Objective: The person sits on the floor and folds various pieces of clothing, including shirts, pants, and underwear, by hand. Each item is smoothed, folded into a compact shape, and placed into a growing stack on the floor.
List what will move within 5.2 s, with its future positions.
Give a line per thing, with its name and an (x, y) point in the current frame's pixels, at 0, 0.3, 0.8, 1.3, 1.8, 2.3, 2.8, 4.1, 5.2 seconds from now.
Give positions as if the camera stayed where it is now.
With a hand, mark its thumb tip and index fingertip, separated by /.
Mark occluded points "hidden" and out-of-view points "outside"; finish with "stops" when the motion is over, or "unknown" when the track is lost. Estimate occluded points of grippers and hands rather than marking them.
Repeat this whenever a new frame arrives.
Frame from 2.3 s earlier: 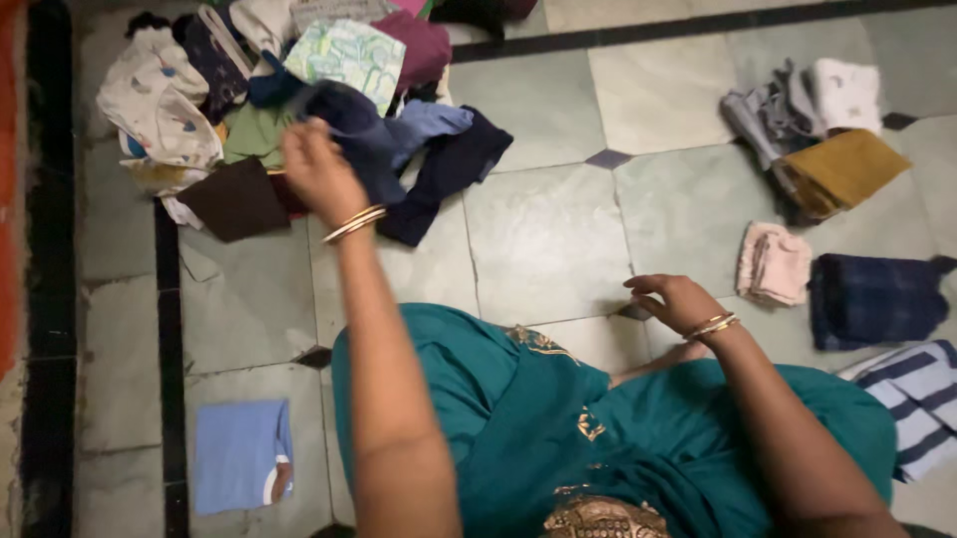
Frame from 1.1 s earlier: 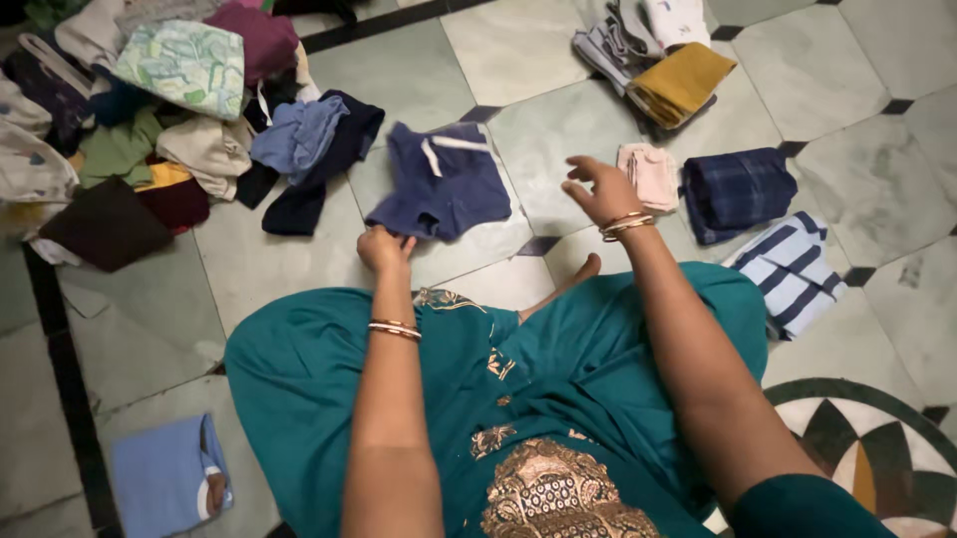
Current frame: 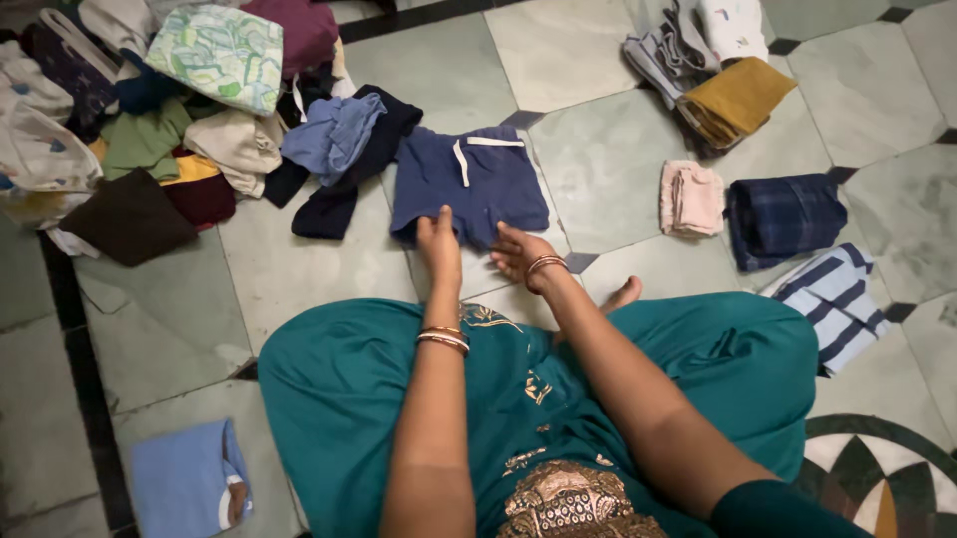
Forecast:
navy blue drawstring shorts: (470, 184) (489, 173) (510, 197) (498, 202) (546, 181) (550, 104) (526, 224) (558, 152) (630, 175)
left hand: (447, 206)/(443, 207) (499, 238)/(442, 190) (484, 201)/(488, 189) (557, 208)/(531, 195) (549, 225)/(523, 192) (484, 178)/(472, 171) (488, 299)/(493, 283) (431, 178)/(448, 164) (583, 189)/(577, 137)
right hand: (504, 228)/(503, 239) (540, 185)/(540, 191) (560, 192)/(540, 166) (570, 188)/(559, 182) (579, 200)/(613, 160) (609, 173)/(653, 144) (607, 266)/(606, 259) (671, 170)/(663, 160) (677, 176)/(684, 155)

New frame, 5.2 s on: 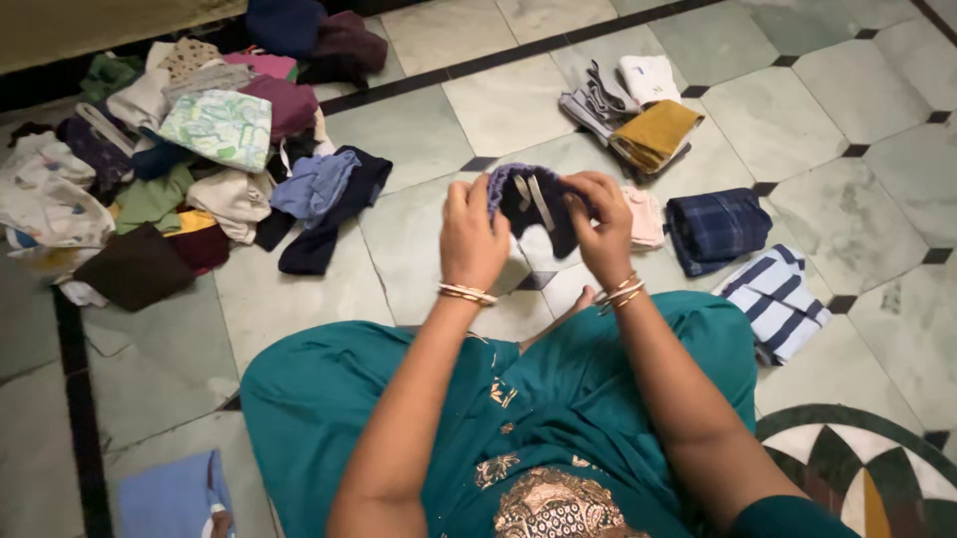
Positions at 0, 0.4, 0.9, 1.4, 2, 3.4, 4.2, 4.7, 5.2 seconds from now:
navy blue drawstring shorts: (531, 200) (519, 231) (511, 233) (545, 234) (541, 211) (522, 198) (517, 237) (483, 250) (469, 265)
left hand: (497, 213)/(486, 175) (462, 235)/(495, 220) (449, 244)/(460, 193) (519, 245)/(511, 234) (504, 219)/(511, 214) (537, 202)/(509, 191) (469, 208)/(449, 195) (434, 266)/(404, 272) (433, 271)/(410, 281)
right hand: (567, 199)/(567, 183) (568, 216)/(573, 201) (566, 226)/(569, 215) (567, 225)/(569, 214) (550, 223)/(558, 204) (527, 261)/(527, 240) (566, 239)/(565, 212) (447, 261)/(445, 240) (464, 259)/(474, 221)

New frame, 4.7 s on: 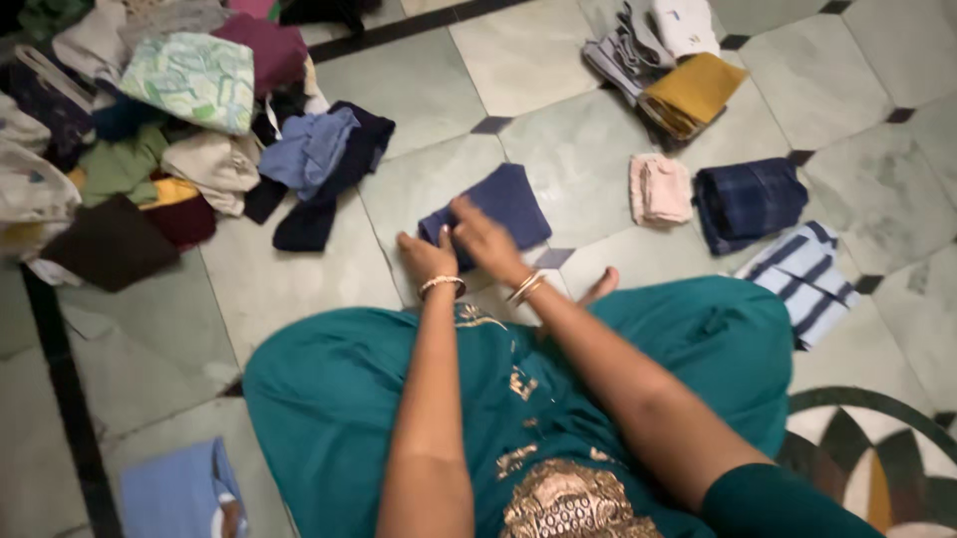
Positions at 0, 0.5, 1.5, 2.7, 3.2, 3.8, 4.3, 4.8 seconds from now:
navy blue drawstring shorts: (496, 212) (481, 229) (482, 213) (491, 216) (484, 223) (484, 223) (457, 217) (639, 197)
folded pale pink garment: (659, 190) (659, 190) (659, 190) (659, 190) (652, 198) (514, 180) (483, 217) (488, 206)
left hand: (444, 232)/(411, 237) (443, 239)/(418, 250) (470, 219)/(462, 198) (510, 237)/(488, 218) (443, 242)/(444, 237) (460, 245)/(456, 239) (462, 237)/(453, 234) (432, 239)/(438, 239)
right hand: (461, 232)/(458, 206) (479, 226)/(489, 183) (504, 186)/(489, 189) (574, 171)/(579, 154) (655, 199)/(679, 204) (538, 182)/(543, 170) (496, 221)/(515, 212) (466, 256)/(457, 228)

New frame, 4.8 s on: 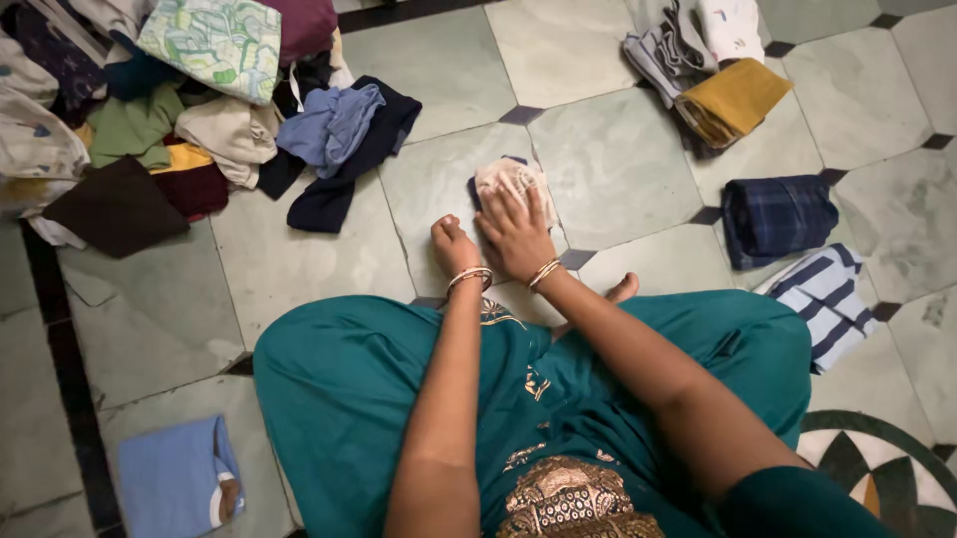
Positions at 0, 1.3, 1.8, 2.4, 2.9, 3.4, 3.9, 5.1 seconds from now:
folded pale pink garment: (516, 191) (698, 171) stops
small light blue shorts: (329, 127) (329, 127) (329, 127) (343, 95) (540, 115) (595, 216) (560, 183) (493, 208)
left hand: (449, 218)/(454, 218) (432, 209)/(432, 212) (319, 124)/(319, 118) (332, 92)/(320, 75) (477, 48)/(453, 38) (618, 167)/(592, 150) (493, 198)/(481, 189) (494, 244)/(475, 218)
right hand: (485, 240)/(478, 210) (592, 254)/(583, 226) (588, 227)/(582, 207) (591, 231)/(584, 207) (626, 212)/(621, 193) (615, 212)/(599, 216) (645, 196)/(645, 188) (550, 214)/(555, 209)

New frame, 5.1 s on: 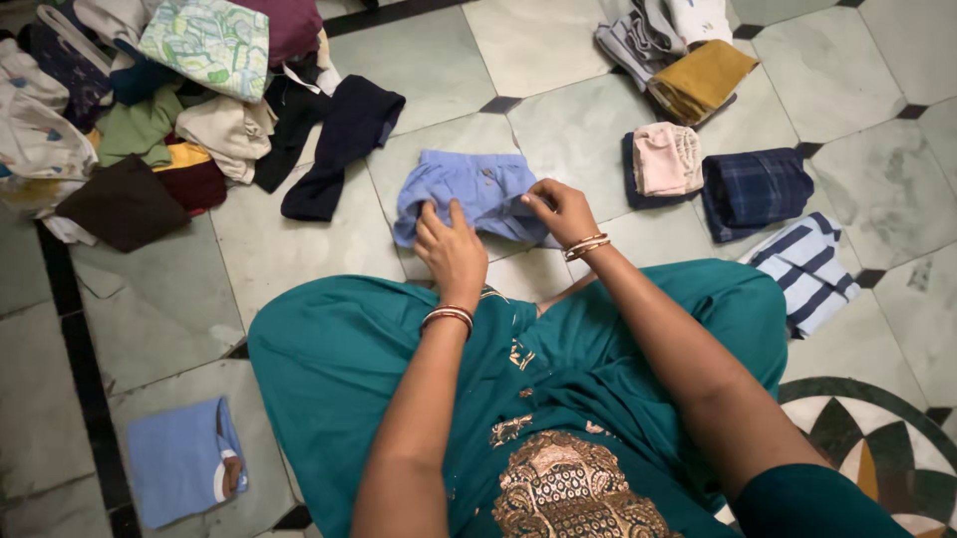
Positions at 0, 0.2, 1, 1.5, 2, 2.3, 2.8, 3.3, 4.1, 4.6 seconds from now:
small light blue shorts: (471, 194) (462, 195) (463, 198) (474, 211) (466, 209) (475, 199) (518, 214) (509, 210) (552, 208) (532, 127)
left hand: (473, 229)/(455, 205) (501, 233)/(505, 214) (490, 229)/(495, 212) (508, 246)/(516, 235) (495, 230)/(502, 210) (497, 221)/(491, 208) (539, 226)/(524, 189) (505, 198)/(497, 179) (469, 209)/(469, 206) (440, 192)/(457, 159)
right hand: (526, 201)/(531, 197) (521, 201)/(525, 197) (549, 210)/(537, 194) (555, 203)/(557, 183) (551, 202)/(559, 178) (556, 187)/(574, 175) (577, 185)/(573, 170) (538, 207)/(523, 190) (643, 183)/(646, 174) (598, 195)/(596, 178)

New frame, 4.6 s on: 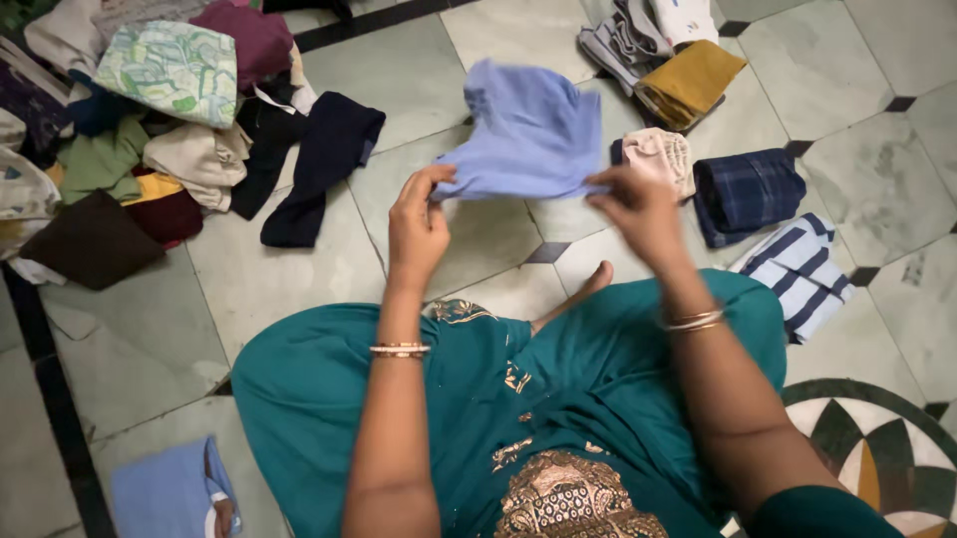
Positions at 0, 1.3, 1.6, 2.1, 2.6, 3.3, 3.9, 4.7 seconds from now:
small light blue shorts: (526, 138) (477, 215) (475, 210) (475, 210) (475, 210) (470, 207) (467, 206) (483, 211)
left hand: (431, 207)/(448, 173) (442, 240)/(442, 239) (464, 209)/(455, 179) (445, 205)/(410, 184) (432, 202)/(398, 183) (463, 248)/(468, 245) (477, 263)/(475, 260) (489, 239)/(488, 222)
right hand: (596, 204)/(594, 186) (553, 226)/(562, 222) (466, 207)/(472, 182) (480, 201)/(505, 161) (536, 179)/(565, 148) (513, 250)/(503, 240) (511, 253)/(509, 249) (524, 223)/(515, 208)

